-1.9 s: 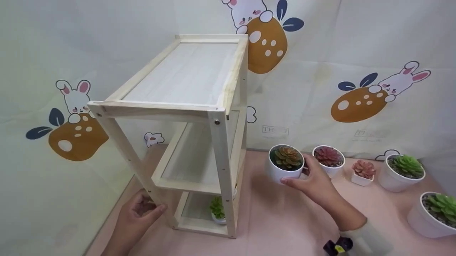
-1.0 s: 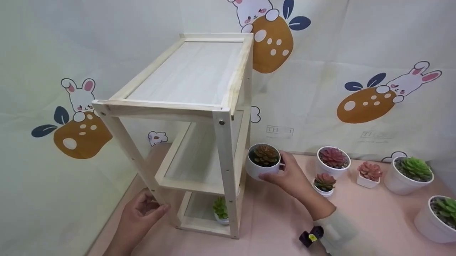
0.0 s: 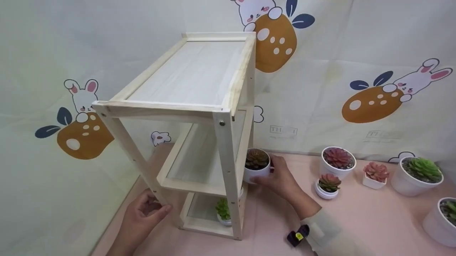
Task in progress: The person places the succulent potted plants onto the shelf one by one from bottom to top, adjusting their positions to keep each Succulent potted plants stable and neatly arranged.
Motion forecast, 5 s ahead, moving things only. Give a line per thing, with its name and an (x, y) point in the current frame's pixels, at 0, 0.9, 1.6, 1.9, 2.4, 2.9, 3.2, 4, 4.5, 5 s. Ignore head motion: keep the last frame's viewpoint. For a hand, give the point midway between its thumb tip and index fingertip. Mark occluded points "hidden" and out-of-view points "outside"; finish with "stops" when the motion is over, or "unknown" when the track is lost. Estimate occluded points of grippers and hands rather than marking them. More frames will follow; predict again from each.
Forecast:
brownish-green succulent in white pot: (256, 165) (255, 165) (254, 164) (253, 164) (251, 165) (248, 166) (248, 166) (247, 167) hidden hidden
right hand: (252, 168) (255, 168) (253, 167) (253, 168) (253, 168) (252, 171) (251, 173) (244, 179) stops

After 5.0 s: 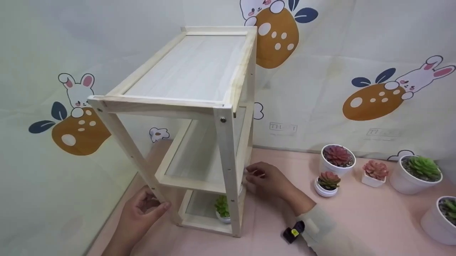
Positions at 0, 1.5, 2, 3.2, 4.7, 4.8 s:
right hand: (244, 176) (305, 172) (325, 177) (327, 185) (320, 186) (320, 186)

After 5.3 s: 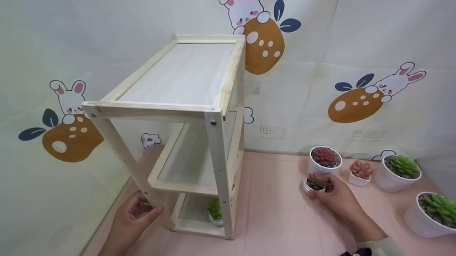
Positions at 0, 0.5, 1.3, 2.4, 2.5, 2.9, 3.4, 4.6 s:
red-green succulent in small round white pot: (316, 184) (314, 184) (311, 183) (300, 178) (298, 176) (287, 172) (267, 167) (241, 169)
right hand: (308, 186) (308, 186) (304, 184) (294, 179) (292, 178) (282, 174) (262, 170) (235, 171)

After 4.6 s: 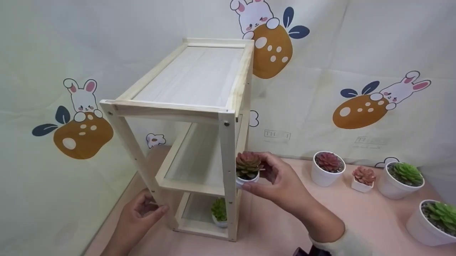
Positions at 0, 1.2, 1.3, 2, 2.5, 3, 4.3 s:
red-green succulent in small round white pot: (247, 171) (226, 170) (224, 170) (216, 170) stops
right hand: (241, 172) (230, 172) (229, 172) (230, 173) (231, 174) (244, 176) (369, 191)

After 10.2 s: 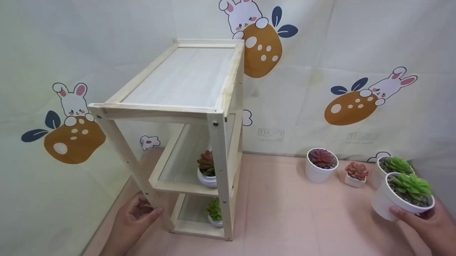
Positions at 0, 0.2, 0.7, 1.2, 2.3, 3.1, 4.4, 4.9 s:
green succulent in large white pot: (403, 196) (398, 193) (384, 183) (365, 173) (314, 152) (276, 143) (249, 139) (243, 134)
right hand: (396, 194) (392, 190) (379, 183) (362, 173) (310, 151) (273, 145) (244, 143) (237, 140)

